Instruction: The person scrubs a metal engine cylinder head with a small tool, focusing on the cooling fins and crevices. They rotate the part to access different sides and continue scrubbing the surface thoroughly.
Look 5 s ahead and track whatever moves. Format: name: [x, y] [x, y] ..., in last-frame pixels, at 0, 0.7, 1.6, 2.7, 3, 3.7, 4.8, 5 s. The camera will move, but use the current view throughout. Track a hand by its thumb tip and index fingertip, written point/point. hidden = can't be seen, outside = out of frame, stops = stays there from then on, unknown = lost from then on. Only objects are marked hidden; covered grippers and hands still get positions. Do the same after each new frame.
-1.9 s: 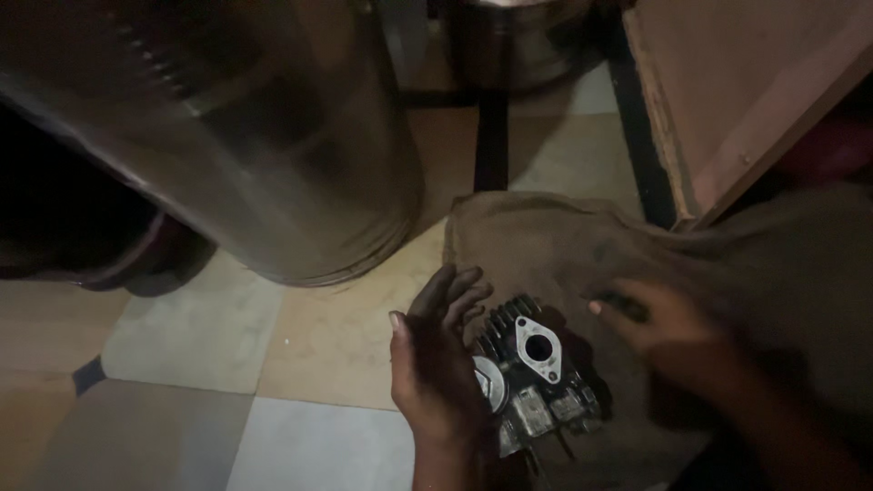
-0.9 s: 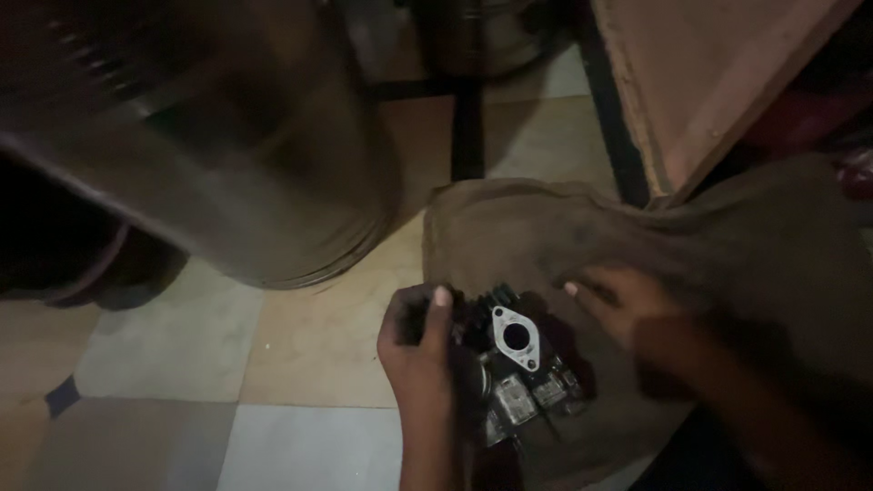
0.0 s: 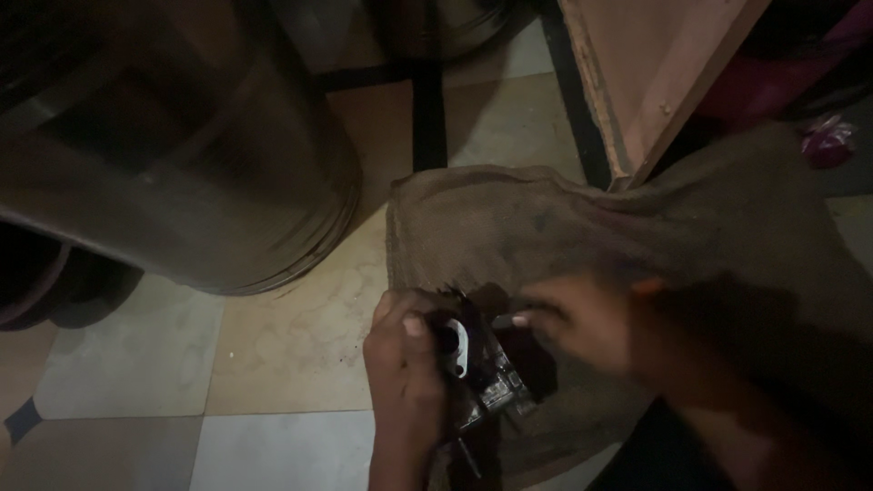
finned metal engine cylinder head: [471, 366] [482, 374] [479, 373] [477, 372] [465, 368] [395, 373] [386, 377] [386, 381]
small orange-handled knife: [548, 311] [573, 314] [569, 311] [570, 309] [553, 327] [567, 271] [539, 349] [535, 355]
left hand: [407, 310]/[449, 318] [433, 309]/[461, 312] [440, 308]/[455, 315] [435, 305]/[450, 312] [414, 304]/[433, 317] [288, 351]/[309, 339] [257, 373]/[288, 357] [252, 377]/[287, 364]
right hand: [523, 325]/[515, 312] [517, 354]/[513, 332] [514, 347]/[519, 324] [508, 337]/[516, 323] [520, 343]/[533, 318] [543, 282]/[568, 261] [522, 366]/[512, 359] [523, 378]/[515, 377]

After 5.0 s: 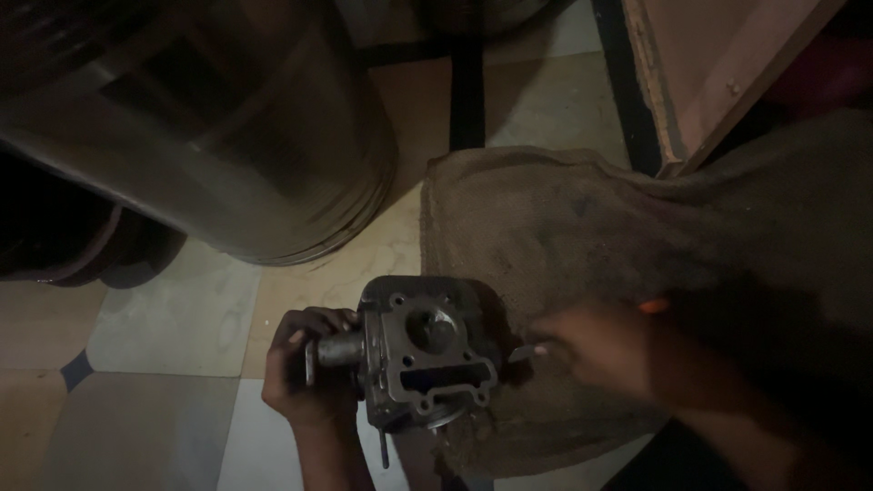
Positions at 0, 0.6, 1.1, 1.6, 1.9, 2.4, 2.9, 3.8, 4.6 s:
finned metal engine cylinder head: [420, 352] [427, 365] [418, 364] [418, 363] [423, 363] [427, 360] [428, 361] [425, 367] [427, 370]
small orange-handled knife: [567, 338] [535, 342] [546, 354] [535, 345] [539, 350] [541, 344] [544, 346] [493, 360] [496, 350]
left hand: [291, 340]/[324, 330] [287, 338]/[325, 341] [276, 341]/[309, 350] [277, 336]/[311, 348] [281, 333]/[315, 347] [291, 331]/[327, 340] [294, 324]/[323, 338] [319, 318]/[350, 336] [319, 316]/[351, 336]
right hand: [555, 360]/[545, 359] [513, 356]/[511, 355] [508, 365]/[505, 358] [493, 352]/[491, 342] [505, 356]/[503, 354] [511, 352]/[508, 341] [507, 349]/[501, 338] [469, 377]/[458, 369] [474, 361]/[470, 352]

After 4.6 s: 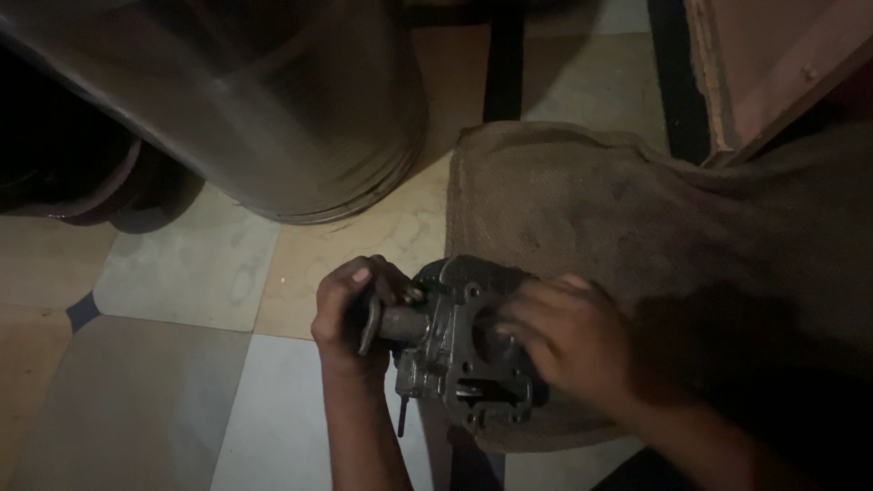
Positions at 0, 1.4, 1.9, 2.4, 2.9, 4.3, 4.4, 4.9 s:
finned metal engine cylinder head: [464, 341] [474, 338] [490, 345] [500, 355] [509, 342] [528, 378] [525, 399] [499, 389]
small orange-handled knife: [532, 327] [533, 305] [538, 297] [548, 271] [545, 262] [586, 262] [593, 272] [583, 264]
left hand: [356, 274]/[386, 299] [444, 255]/[450, 277] [457, 251]/[467, 265] [491, 253]/[480, 252] [490, 245]/[475, 216] [480, 341]/[468, 322] [463, 335]/[450, 313] [427, 287]/[454, 313]
right hand: [509, 337]/[504, 328] [517, 329]/[500, 297] [534, 312]/[514, 281] [522, 274]/[535, 250] [526, 254]/[538, 267] [573, 273]/[579, 275] [580, 267]/[587, 255] [562, 247]/[563, 272]

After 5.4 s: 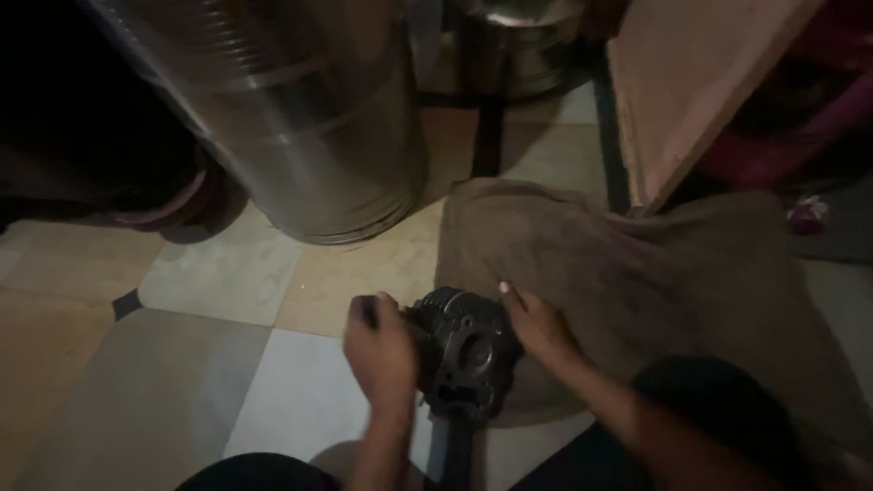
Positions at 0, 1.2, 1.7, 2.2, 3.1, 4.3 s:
finned metal engine cylinder head: [461, 352] [487, 294] [502, 314] [505, 316] [503, 317] [498, 309]
small orange-handled knife: [518, 299] hidden [557, 281] [601, 317] [597, 329] [594, 327]
left hand: [382, 289]/[388, 298] [412, 282]/[418, 282] [432, 285]/[437, 294] [443, 286]/[446, 294] [441, 285]/[442, 294] [423, 281]/[427, 294]
right hand: [508, 281]/[513, 305] [557, 248]/[546, 271] [546, 289]/[546, 289] [562, 334]/[609, 344] [603, 355]/[614, 354] [597, 335]/[585, 326]

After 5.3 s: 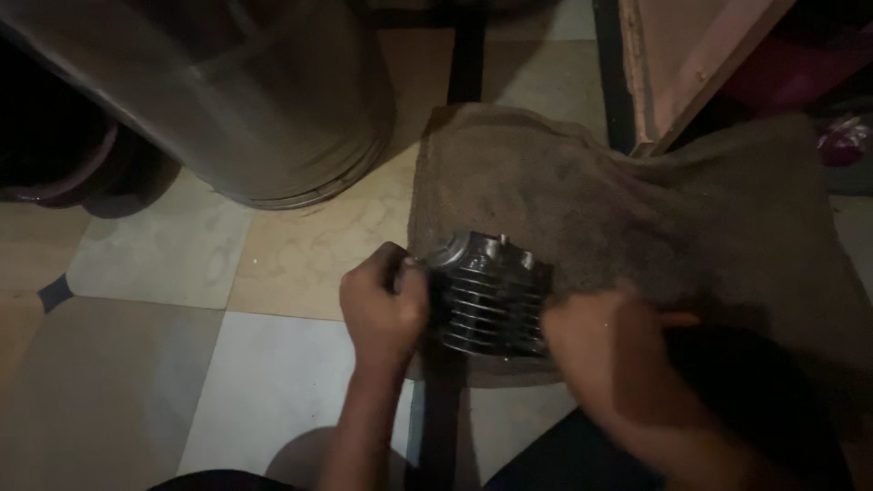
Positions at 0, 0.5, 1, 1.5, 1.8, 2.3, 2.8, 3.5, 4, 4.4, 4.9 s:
finned metal engine cylinder head: [488, 297] [477, 283] [473, 304] [478, 309] [477, 308] [489, 311] [484, 307] [485, 312] [492, 301] [475, 323] [483, 323]
small orange-handled knife: [607, 319] [609, 276] [621, 304] [634, 334] [625, 344] [643, 345] [622, 325] [609, 352] [603, 324] [600, 323] [597, 321]
left hand: [410, 265]/[406, 274] [387, 252]/[392, 264] [385, 251]/[393, 260] [378, 253]/[381, 278] [383, 254]/[388, 280] [390, 248]/[399, 268] [385, 252]/[392, 278] [387, 257]/[397, 277] [390, 245]/[402, 272] [376, 257]/[391, 279] [381, 257]/[395, 277]
right hand: [569, 351]/[582, 354] [563, 319]/[551, 298] [637, 305]/[641, 296] [625, 353]/[614, 334] [607, 385]/[625, 391] [616, 329]/[595, 323] [611, 343]/[604, 326] [571, 377]/[572, 358] [558, 318]/[571, 333] [624, 304]/[629, 312] [560, 325]/[570, 337]

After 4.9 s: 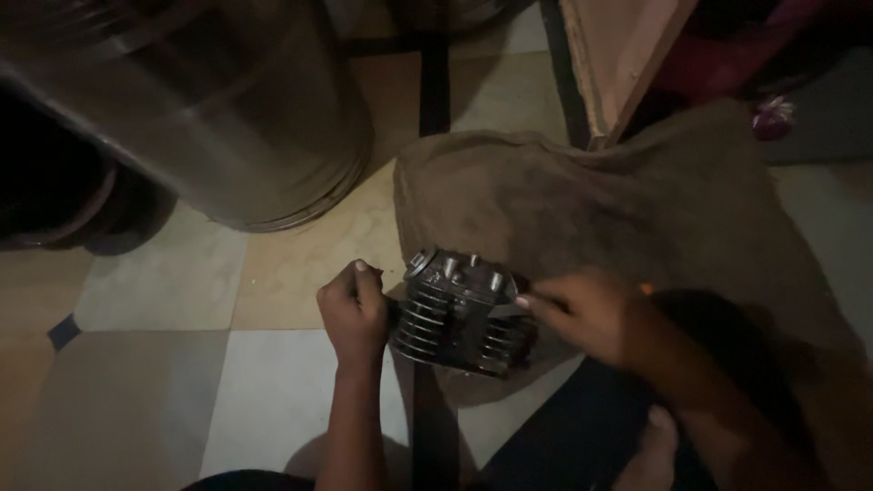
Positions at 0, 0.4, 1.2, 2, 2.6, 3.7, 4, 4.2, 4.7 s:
finned metal engine cylinder head: [458, 314] [457, 311] [450, 299] [443, 275] [432, 290] [436, 300] [435, 299] [435, 298] [451, 283]
small orange-handled knife: [559, 301] [563, 310] [552, 307] [548, 245] [588, 223] [538, 259] hidden hidden hidden
left hand: [361, 263]/[376, 281] [364, 261]/[379, 282] [353, 254]/[376, 280] [356, 231]/[372, 261] [353, 247]/[371, 267] [348, 253]/[369, 270] [352, 253]/[369, 273] [364, 247]/[377, 275] [365, 231]/[382, 255]
right hand: [527, 308]/[539, 320] [539, 321]/[552, 305] [516, 301]/[524, 308] [521, 218]/[542, 253] [567, 188]/[561, 233] [517, 258]/[527, 280] [496, 250]/[501, 295] [494, 247]/[494, 288] [539, 216]/[520, 225]

